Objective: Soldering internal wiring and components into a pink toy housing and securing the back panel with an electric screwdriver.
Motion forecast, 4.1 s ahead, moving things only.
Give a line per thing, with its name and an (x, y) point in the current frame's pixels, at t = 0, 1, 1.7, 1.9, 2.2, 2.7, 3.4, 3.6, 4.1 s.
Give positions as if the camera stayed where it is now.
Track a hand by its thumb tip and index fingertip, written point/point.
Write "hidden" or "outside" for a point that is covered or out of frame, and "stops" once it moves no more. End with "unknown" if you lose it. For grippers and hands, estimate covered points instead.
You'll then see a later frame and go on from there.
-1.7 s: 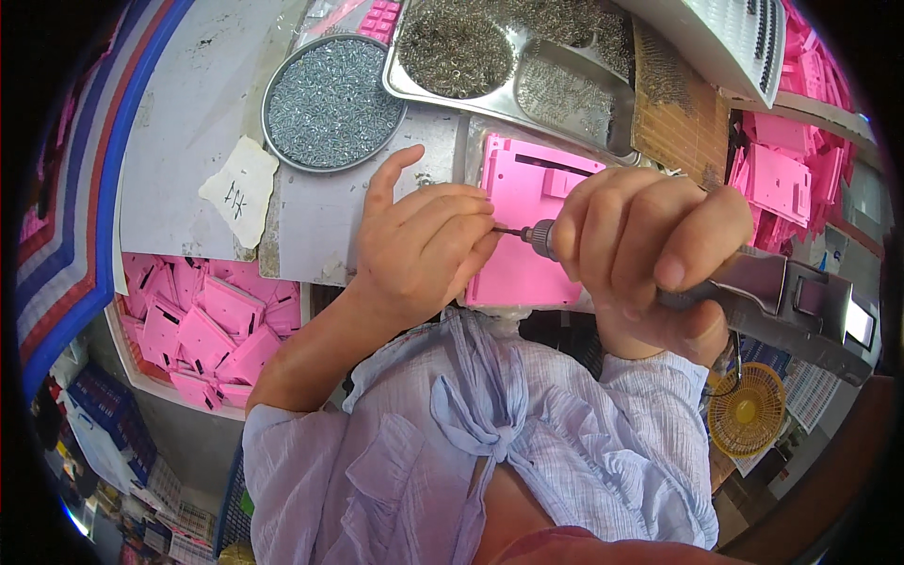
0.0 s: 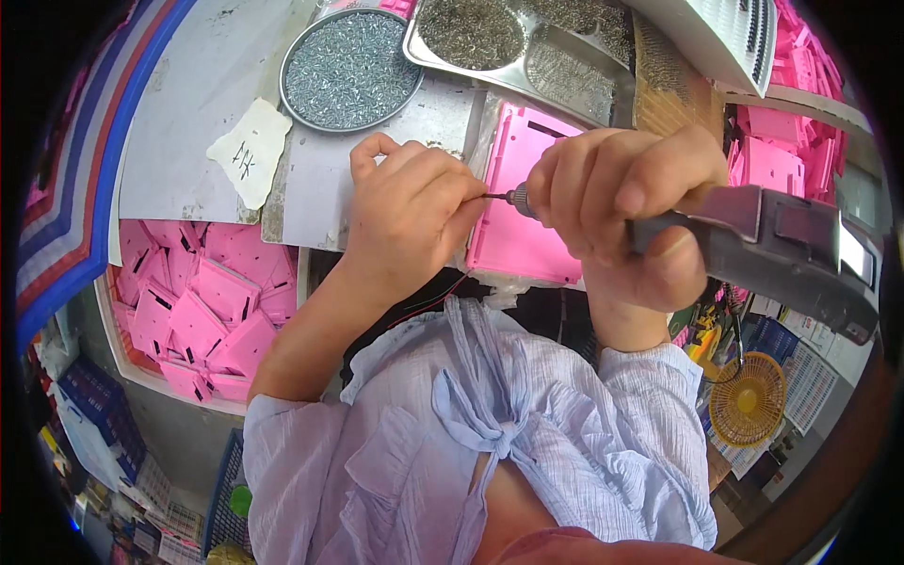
gray electric screwdriver: (713, 243) (684, 278) (681, 358) (634, 356) (654, 360) (755, 276) (752, 295) (749, 260) (739, 310)
left hand: (476, 207)/(478, 194) (410, 131)/(402, 124) (461, 267)/(488, 241) (447, 265)/(504, 224) (458, 257)/(510, 223) (520, 224)/(554, 199) (515, 217)/(551, 197) (515, 218)/(551, 198) (529, 218)/(560, 192)
right hand: (685, 256)/(633, 180) (572, 282)/(565, 235) (612, 373)/(593, 301) (507, 329)/(527, 303) (541, 322)/(547, 301) (702, 218)/(699, 210) (712, 260)/(705, 211) (692, 203)/(683, 184) (679, 278)/(675, 256)

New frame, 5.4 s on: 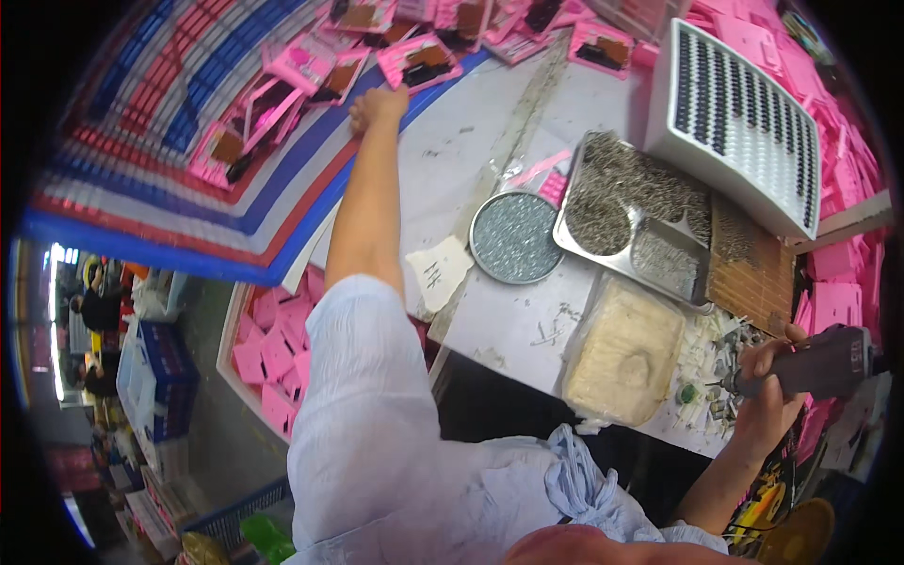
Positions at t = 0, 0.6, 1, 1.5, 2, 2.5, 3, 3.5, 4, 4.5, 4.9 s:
gray electric screwdriver: (809, 367) (824, 266) stops
open pink toy housing with circuit board: (418, 62) (486, 112) (624, 376) (634, 356) stops
left hand: (415, 87)/(387, 91) (416, 75)/(426, 66) (659, 288)/(662, 281) (588, 410)/(605, 397) (610, 361)/(620, 348) (604, 420)/(615, 412) (606, 405)/(604, 397) (576, 412)/(559, 402) (557, 419)/(543, 418) (538, 436)/(526, 449) (550, 412)/(549, 399)
right hand: (775, 382)/(791, 323) (790, 378)/(807, 348) (662, 340)/(637, 316) (666, 350)/(685, 324) (651, 366)/(645, 342) (650, 399)/(648, 373) (633, 416)/(623, 386) (597, 420)/(592, 388) (576, 400)/(586, 387) (570, 398)/(583, 386) (573, 401)/(586, 393)

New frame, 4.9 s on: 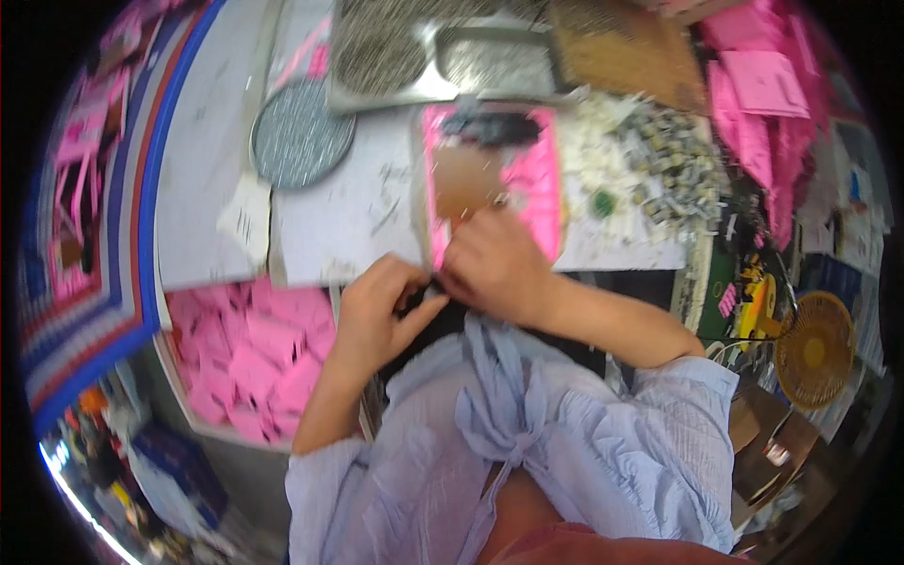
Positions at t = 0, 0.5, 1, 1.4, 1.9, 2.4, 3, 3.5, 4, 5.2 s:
left hand: (436, 303)/(426, 290) (431, 285)/(435, 270) (443, 291)/(446, 279) (449, 291)/(453, 278) (445, 294)/(449, 280) (445, 294)/(448, 279) (447, 294)/(454, 277) (444, 296)/(451, 280) (509, 79)/(512, 77) (485, 293)/(490, 311)
right hand: (451, 279)/(457, 264) outside outside (537, 242)/(532, 230) (535, 261)/(533, 247) (536, 270)/(530, 250) (538, 261)/(525, 238) (617, 172)/(613, 160) (615, 165)/(612, 144) (535, 306)/(514, 278)

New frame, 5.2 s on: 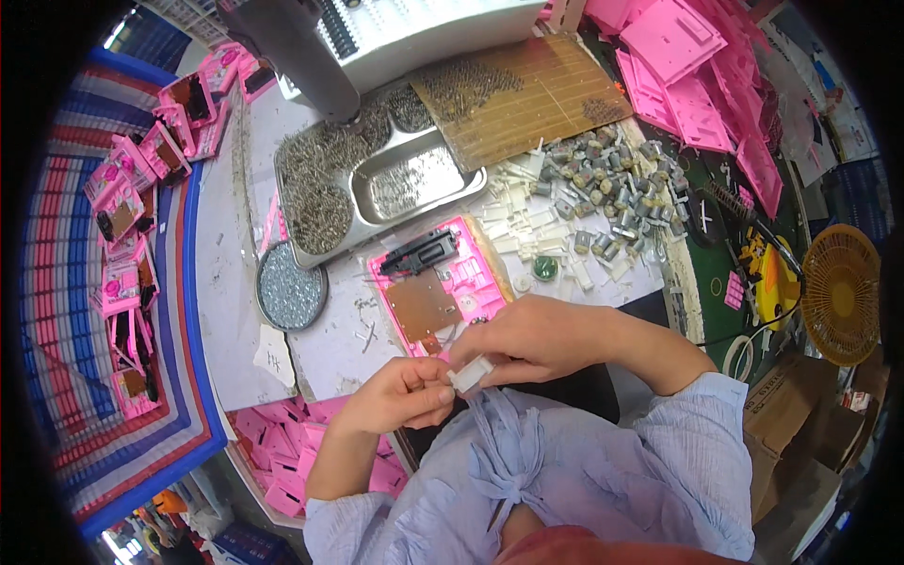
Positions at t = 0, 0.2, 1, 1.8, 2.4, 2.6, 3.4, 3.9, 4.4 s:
white plastic latch: (470, 374) (495, 391) (556, 274) (476, 300) stops
small gray plastic button: hidden hidden hidden hidden hidden (551, 190) (546, 253) (579, 261) (574, 264)
left hand: (447, 384)/(458, 395) (474, 411)/(489, 422) (478, 293)/(475, 287) (437, 288)/(433, 283) (433, 289)/(430, 287) (434, 290)/(432, 287) (535, 236)/(528, 245) (467, 101)/(460, 92) (472, 105)/(466, 96)
right hand: (488, 386)/(461, 369) (510, 405)/(485, 382) (569, 284)/(547, 264) (501, 302)/(490, 288) (506, 289)/(497, 274) (545, 200)/(550, 183) (555, 262)/(559, 252) (589, 282)/(595, 268) (584, 286)/(591, 270)

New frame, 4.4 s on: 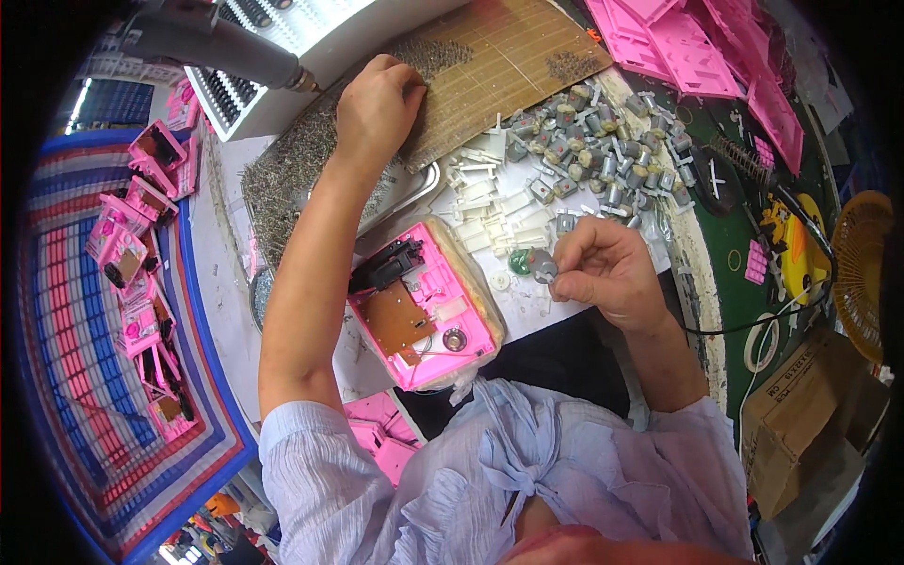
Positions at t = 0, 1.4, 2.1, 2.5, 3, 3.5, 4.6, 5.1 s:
small gray plastic button: (542, 266) (544, 265) (538, 250) (531, 255) (459, 339) (460, 349) (452, 360) (510, 268)
left hand: (421, 89)/(413, 80) (419, 78)/(408, 77) (420, 337)/(421, 324) (434, 367)/(429, 354) (458, 360)/(440, 342) (453, 366)/(438, 360) (450, 370)/(435, 363) (452, 310)/(447, 296)
right hand: (556, 291)/(565, 270) (556, 290)/(562, 264) (554, 262)/(530, 232) (548, 257)/(517, 239) (468, 363)/(443, 319) (467, 368)/(437, 320) (475, 368)/(454, 366) (517, 282)/(503, 259)

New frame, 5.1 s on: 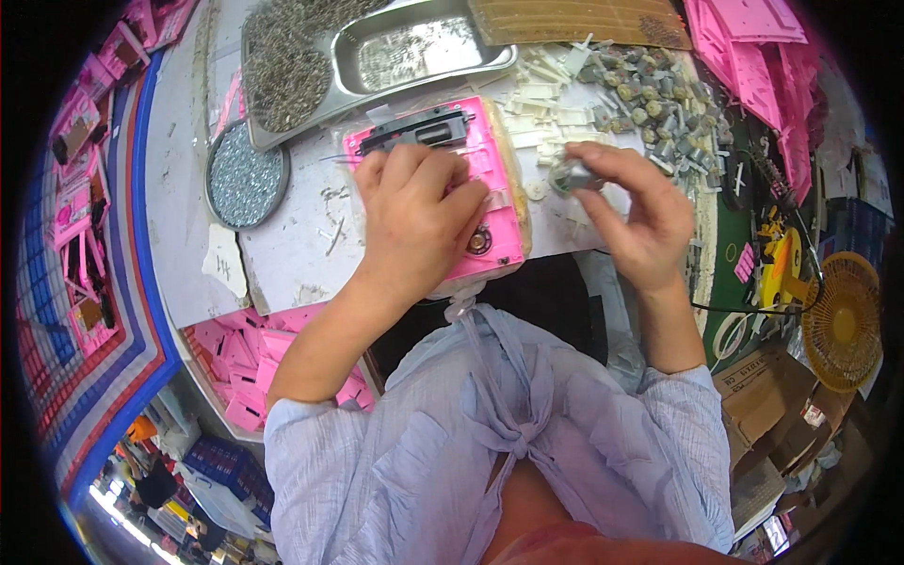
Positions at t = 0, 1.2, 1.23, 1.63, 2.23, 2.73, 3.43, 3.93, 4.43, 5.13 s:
small gray plastic button: (576, 175) (497, 224) (499, 225) (498, 157) (481, 164) (478, 162) hidden hidden hidden hidden
left hand: (473, 208)/(478, 189) (481, 240)/(477, 223) (481, 242)/(477, 222) (475, 273)/(470, 227) (403, 219)/(397, 204) (406, 228)/(401, 211) (370, 276)/(329, 244) (348, 192)/(344, 160) (453, 172)/(463, 162) (447, 166)/(454, 161)
right hand: (573, 193)/(580, 162) (512, 240)/(506, 218) (513, 240)/(506, 218) (516, 171)/(508, 140) (497, 172)/(487, 149) (499, 165)/(487, 148) (448, 176)/(435, 164) (477, 168)/(472, 158) (480, 172)/(475, 156) (473, 175)/(477, 162)

